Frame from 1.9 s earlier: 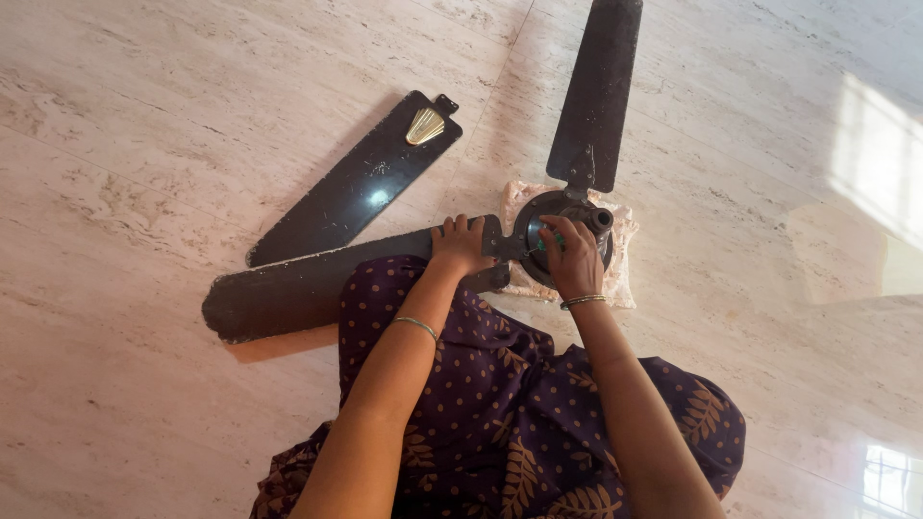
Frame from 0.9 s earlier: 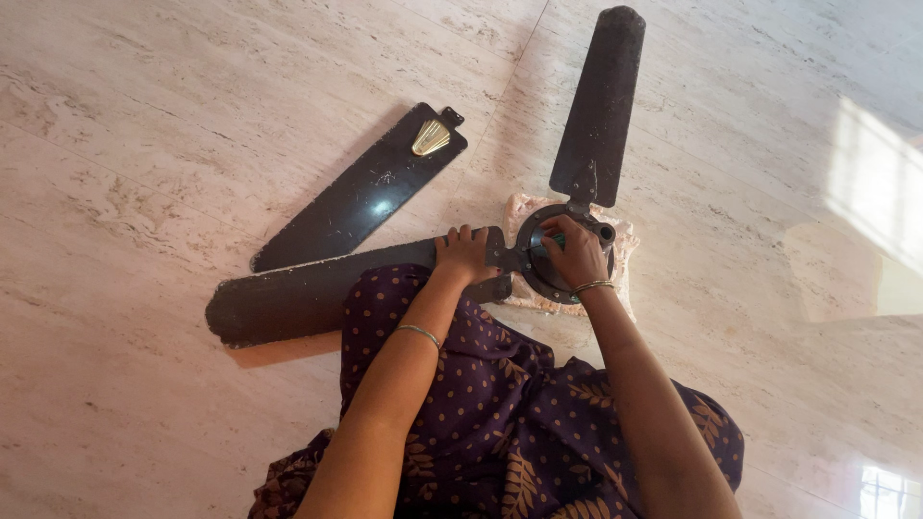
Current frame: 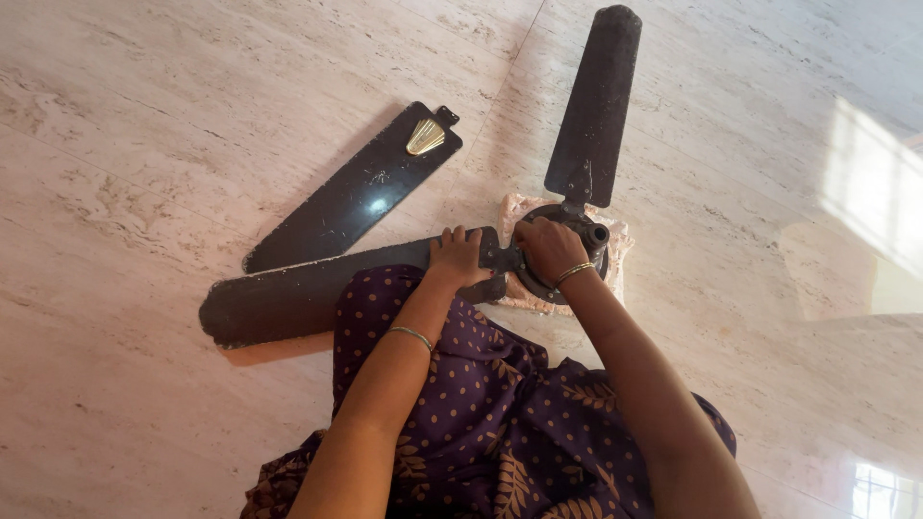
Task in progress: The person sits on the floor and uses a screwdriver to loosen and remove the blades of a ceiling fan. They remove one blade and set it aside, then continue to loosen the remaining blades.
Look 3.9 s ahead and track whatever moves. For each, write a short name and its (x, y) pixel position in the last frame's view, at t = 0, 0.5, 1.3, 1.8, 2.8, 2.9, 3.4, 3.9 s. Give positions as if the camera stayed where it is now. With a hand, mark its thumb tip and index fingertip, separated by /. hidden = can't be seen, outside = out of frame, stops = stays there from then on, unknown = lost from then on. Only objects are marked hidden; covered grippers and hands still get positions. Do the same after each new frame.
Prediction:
right hand: (523, 240)/(522, 241) (526, 238)/(519, 245) (533, 228)/(543, 199) (521, 231)/(521, 208) (526, 227)/(521, 202) (533, 232)/(520, 207) (531, 237)/(526, 207) (552, 253)/(539, 236)

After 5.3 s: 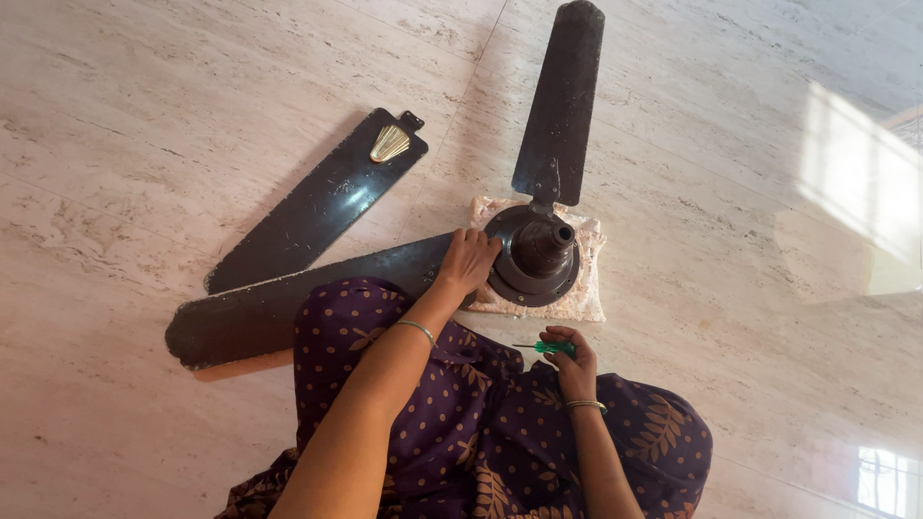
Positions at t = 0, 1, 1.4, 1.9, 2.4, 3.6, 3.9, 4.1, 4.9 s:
left hand: (484, 255)/(488, 247) (483, 252)/(485, 244) (483, 254)/(486, 242) (485, 252)/(481, 250) (483, 252)/(484, 249) (482, 247)/(485, 241) (493, 233)/(486, 243) (493, 247)/(491, 257) (487, 261)/(490, 247)

